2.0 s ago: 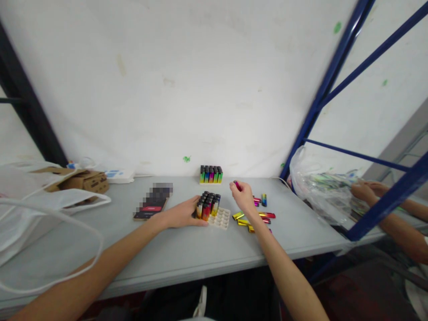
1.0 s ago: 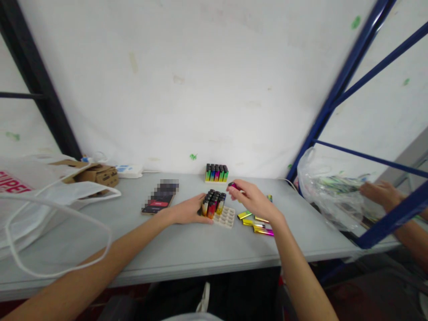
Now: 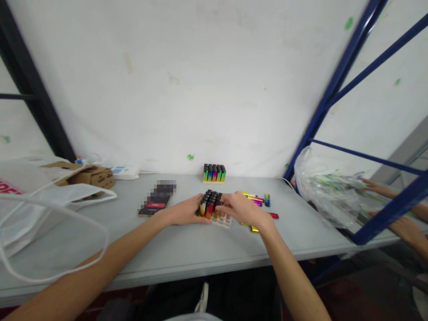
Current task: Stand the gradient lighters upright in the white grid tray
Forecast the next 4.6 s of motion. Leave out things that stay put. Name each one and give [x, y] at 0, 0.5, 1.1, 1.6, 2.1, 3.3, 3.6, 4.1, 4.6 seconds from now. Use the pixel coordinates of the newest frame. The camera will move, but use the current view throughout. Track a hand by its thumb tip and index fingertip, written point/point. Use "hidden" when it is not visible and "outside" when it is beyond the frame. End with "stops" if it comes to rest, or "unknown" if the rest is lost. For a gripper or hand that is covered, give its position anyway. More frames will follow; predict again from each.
magenta-gold gradient lighter: [257, 202] [257, 202] [257, 202] [257, 202] [253, 202] [245, 182] [243, 177] [235, 188] [235, 187]
right hand: [217, 209]/[222, 214] [217, 209]/[223, 213] [218, 210]/[223, 214] [218, 209]/[228, 214] [263, 204]/[260, 202] [247, 172]/[247, 174] [235, 174]/[235, 176] [224, 184]/[232, 196] [227, 184]/[234, 195]

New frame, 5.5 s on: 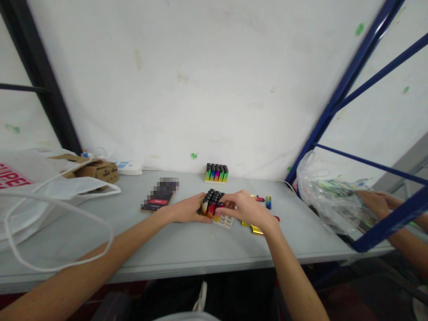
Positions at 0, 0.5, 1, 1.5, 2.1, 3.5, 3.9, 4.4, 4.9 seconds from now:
blue-gold gradient lighter: [268, 202] [268, 202] [268, 202] [272, 192] [254, 185] [234, 190] [229, 199] stops
right hand: [216, 211]/[219, 213] [217, 214]/[228, 218] [271, 191]/[274, 192] [269, 195]/[270, 194] [249, 175]/[247, 179] [229, 186]/[229, 189] [225, 198]/[231, 194] [225, 201]/[230, 197] [226, 208]/[230, 203]

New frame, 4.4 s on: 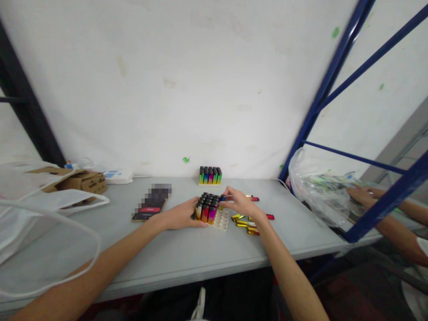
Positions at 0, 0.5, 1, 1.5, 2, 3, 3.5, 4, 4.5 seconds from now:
red-gold gradient lighter: [259, 220] [259, 220] [259, 220] [259, 220] [259, 220] [259, 220] [261, 200] [251, 181] [238, 187]
right hand: [219, 204]/[224, 200] [221, 211]/[225, 205] [248, 201]/[245, 200] [260, 204]/[256, 195] [272, 225]/[268, 215] [267, 226]/[265, 222] [261, 202]/[264, 198] [252, 176]/[251, 174] [236, 174]/[239, 192]

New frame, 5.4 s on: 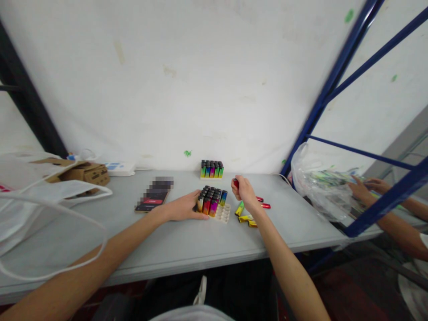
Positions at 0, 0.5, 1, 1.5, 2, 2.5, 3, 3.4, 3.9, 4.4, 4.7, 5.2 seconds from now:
red-gold gradient lighter: [236, 184] [235, 181] [224, 200] stops
magenta-gold gradient lighter: [254, 224] [254, 224] [254, 224] [254, 224] [254, 224] [254, 224] [254, 224] [254, 224] [254, 224] [259, 207] [257, 186] [240, 180]
right hand: [233, 175]/[237, 189] [231, 170]/[229, 183] [223, 192]/[228, 192] [221, 197]/[229, 196] [220, 199]/[227, 197] [222, 201]/[227, 195] [254, 196]/[252, 191] [268, 207]/[268, 203] [266, 223]/[264, 215] [260, 214]/[262, 209] [257, 188]/[257, 184] [242, 173]/[237, 176]

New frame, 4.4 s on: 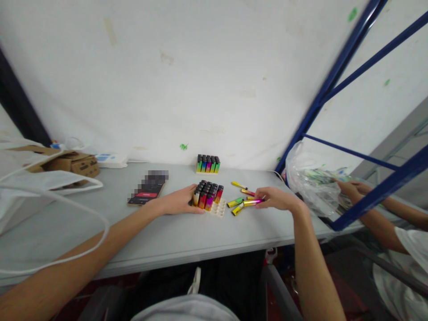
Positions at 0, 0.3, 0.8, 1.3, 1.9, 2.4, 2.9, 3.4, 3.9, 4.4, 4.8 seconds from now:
magenta-gold gradient lighter: [254, 202] [254, 181] [237, 174] [234, 173] [232, 178] [229, 180] [230, 180] [224, 189] [219, 196] stops
right hand: [254, 209]/[256, 204] [253, 184]/[252, 180] [239, 169]/[233, 171] [226, 166]/[230, 178] [224, 173]/[231, 184] [221, 177]/[229, 187] [223, 178]/[229, 187] [218, 185]/[221, 191] [218, 195]/[220, 192] [232, 184]/[232, 186] [255, 185]/[252, 184]

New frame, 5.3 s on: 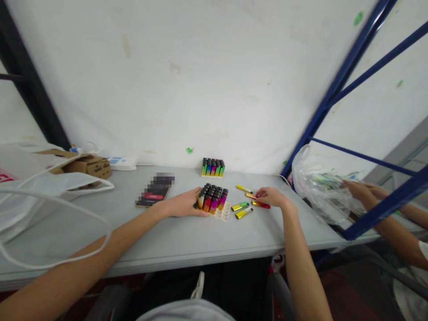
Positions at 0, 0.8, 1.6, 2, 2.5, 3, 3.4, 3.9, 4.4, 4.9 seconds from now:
red-gold gradient lighter: [255, 196] [250, 183] [240, 183] [240, 182] [237, 184] [238, 182] [230, 198] [223, 202] [222, 203] [221, 205]
right hand: [257, 200]/[257, 199] [252, 176]/[249, 178] [237, 175]/[241, 187] [237, 172]/[241, 188] [234, 176]/[239, 189] [236, 168]/[231, 185] [226, 193]/[229, 194] [223, 203]/[226, 199] [221, 205]/[226, 203] [249, 194]/[248, 193]

